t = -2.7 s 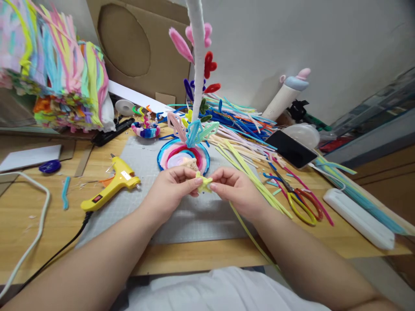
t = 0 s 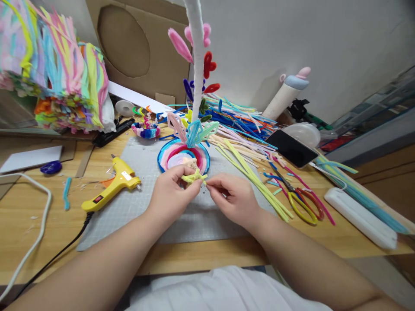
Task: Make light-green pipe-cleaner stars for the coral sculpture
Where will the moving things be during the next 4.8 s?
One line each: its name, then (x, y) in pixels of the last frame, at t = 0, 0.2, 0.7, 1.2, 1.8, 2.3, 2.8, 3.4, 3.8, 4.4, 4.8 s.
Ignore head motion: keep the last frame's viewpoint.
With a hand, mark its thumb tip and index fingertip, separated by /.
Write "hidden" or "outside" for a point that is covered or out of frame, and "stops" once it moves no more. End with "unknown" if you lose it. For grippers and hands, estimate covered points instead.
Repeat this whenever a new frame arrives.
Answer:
light-green pipe-cleaner star: (195, 177) (197, 183) (203, 190) (201, 181) (199, 182) (199, 178) (199, 177) (194, 174) (199, 188) (199, 180) (196, 177)
left hand: (203, 179)/(197, 180) (206, 189)/(203, 189) (211, 195)/(206, 192) (209, 188)/(196, 188) (209, 187)/(206, 184) (202, 177)/(198, 177) (208, 182)/(197, 179) (206, 178)/(195, 174) (210, 196)/(206, 192) (209, 186)/(202, 185) (207, 182)/(194, 177)
right hand: (210, 189)/(204, 190) (214, 189)/(207, 190) (215, 191)/(208, 191) (208, 185)/(208, 184) (208, 184)/(208, 186) (209, 185)/(213, 190) (209, 181)/(213, 188) (207, 185)/(208, 188) (213, 192)/(206, 193) (213, 187)/(210, 191) (210, 190)/(207, 191)

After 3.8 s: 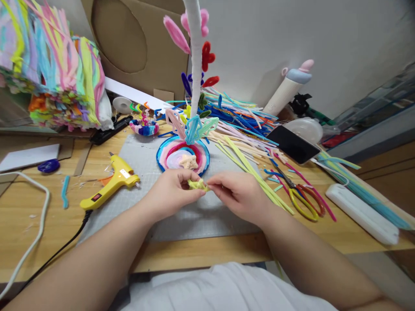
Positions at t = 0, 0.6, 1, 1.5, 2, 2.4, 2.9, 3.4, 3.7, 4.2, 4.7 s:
light-green pipe-cleaner star: (198, 185) (198, 178) (194, 174) (199, 186) (196, 177) (198, 178) stops
left hand: (209, 193)/(205, 190) (207, 183)/(200, 182) (205, 179)/(193, 174) (209, 195)/(200, 189) (206, 181)/(196, 180) (207, 182)/(201, 181) (206, 183)/(204, 179) (209, 184)/(204, 181) (209, 185)/(205, 182) (209, 182)/(202, 180) (204, 177)/(200, 175)
right hand: (212, 189)/(204, 190) (212, 184)/(209, 188) (209, 187)/(206, 188) (212, 185)/(208, 188) (206, 182)/(207, 182) (207, 179)/(208, 181) (205, 180)/(207, 182) (206, 180)/(207, 182) (207, 181)/(212, 185) (206, 180)/(212, 185) (209, 182)/(208, 179)

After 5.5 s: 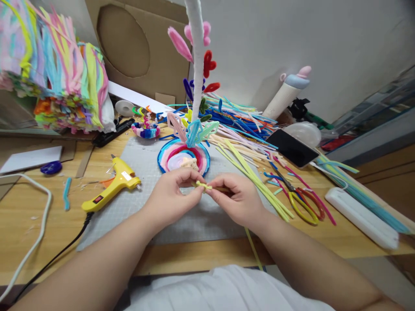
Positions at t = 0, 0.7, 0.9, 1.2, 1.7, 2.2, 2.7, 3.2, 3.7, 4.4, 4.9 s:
light-green pipe-cleaner star: (203, 186) (203, 189) (205, 183) (202, 179) (197, 179) (204, 196) (202, 181) (200, 185) (203, 185) (202, 179) (196, 175)
left hand: (203, 189)/(207, 186) (205, 190)/(203, 192) (209, 186)/(206, 182) (210, 183)/(202, 181) (207, 180)/(198, 181) (214, 199)/(211, 196) (210, 186)/(206, 183) (210, 191)/(208, 183) (210, 188)/(202, 184) (209, 183)/(199, 181) (207, 180)/(200, 179)
right hand: (208, 190)/(207, 192) (210, 194)/(208, 199) (207, 187)/(212, 190) (210, 182)/(213, 184) (209, 192)/(207, 193) (212, 192)/(210, 191) (209, 182)/(211, 183) (206, 186)/(208, 187) (215, 180)/(212, 182) (215, 182)/(216, 181) (208, 182)/(208, 184)

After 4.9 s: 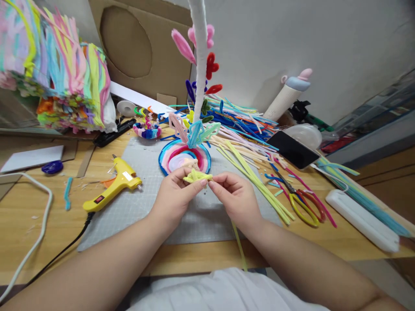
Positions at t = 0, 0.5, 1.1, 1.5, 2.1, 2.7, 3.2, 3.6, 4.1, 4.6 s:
light-green pipe-cleaner star: (197, 176) (196, 180) (203, 191) (201, 184) (205, 196) (211, 197) (208, 182) (207, 180) (201, 178) (205, 196)
left hand: (208, 181)/(202, 180) (210, 185)/(201, 186) (212, 194)/(209, 197) (214, 190)/(205, 187) (212, 182)/(209, 187) (213, 196)/(207, 194) (206, 182)/(201, 182) (214, 187)/(210, 178) (210, 181)/(205, 183) (214, 204)/(208, 204)
right hand: (209, 184)/(209, 185) (214, 192)/(207, 194) (216, 197)/(207, 196) (210, 186)/(215, 190) (210, 185)/(218, 190) (220, 188)/(221, 190) (219, 184)/(218, 183) (216, 180)/(219, 182) (211, 186)/(215, 190) (214, 193)/(212, 193)

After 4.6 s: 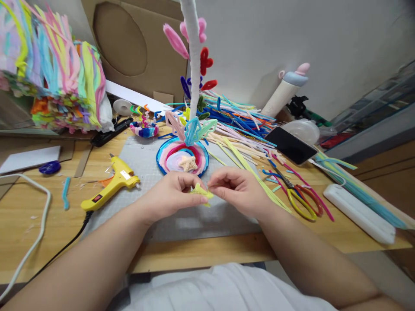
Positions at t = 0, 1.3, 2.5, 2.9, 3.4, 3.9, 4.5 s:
light-green pipe-cleaner star: (202, 193) (203, 181) (194, 178) (199, 188) (199, 182) (202, 182) (204, 179)
left hand: (211, 200)/(205, 200) (204, 178)/(198, 176) (208, 184)/(203, 183) (207, 193)/(203, 189) (209, 186)/(202, 188) (206, 185)/(203, 185) (205, 178)/(198, 177)
right hand: (211, 189)/(208, 189) (213, 178)/(210, 178) (211, 187)/(204, 188) (212, 189)/(207, 189) (208, 184)/(212, 187) (210, 183)/(210, 185) (209, 184)/(212, 183)

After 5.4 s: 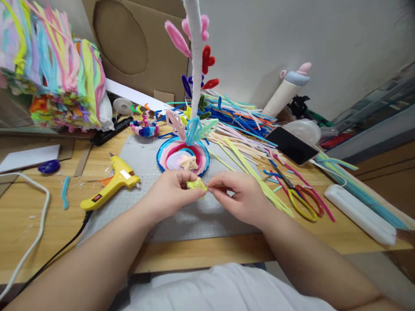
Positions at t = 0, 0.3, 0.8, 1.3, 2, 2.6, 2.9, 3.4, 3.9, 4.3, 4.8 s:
light-green pipe-cleaner star: (197, 185) (204, 196) (200, 182) (203, 181) (205, 182) (201, 179) (198, 178) (198, 201) (204, 199) (202, 182) (199, 185)
left hand: (210, 192)/(205, 191) (211, 203)/(206, 197) (211, 188)/(197, 185) (207, 184)/(204, 181) (206, 179)/(201, 178) (211, 182)/(204, 176) (208, 180)/(201, 178) (205, 208)/(207, 210) (210, 205)/(204, 194) (211, 187)/(201, 182) (209, 188)/(208, 182)
right hand: (212, 191)/(206, 193) (210, 195)/(212, 192) (207, 183)/(211, 185) (211, 178)/(211, 182) (211, 183)/(210, 180) (210, 179)/(213, 183) (211, 190)/(207, 191) (213, 205)/(211, 210) (210, 195)/(212, 193) (209, 184)/(212, 185) (203, 184)/(208, 186)

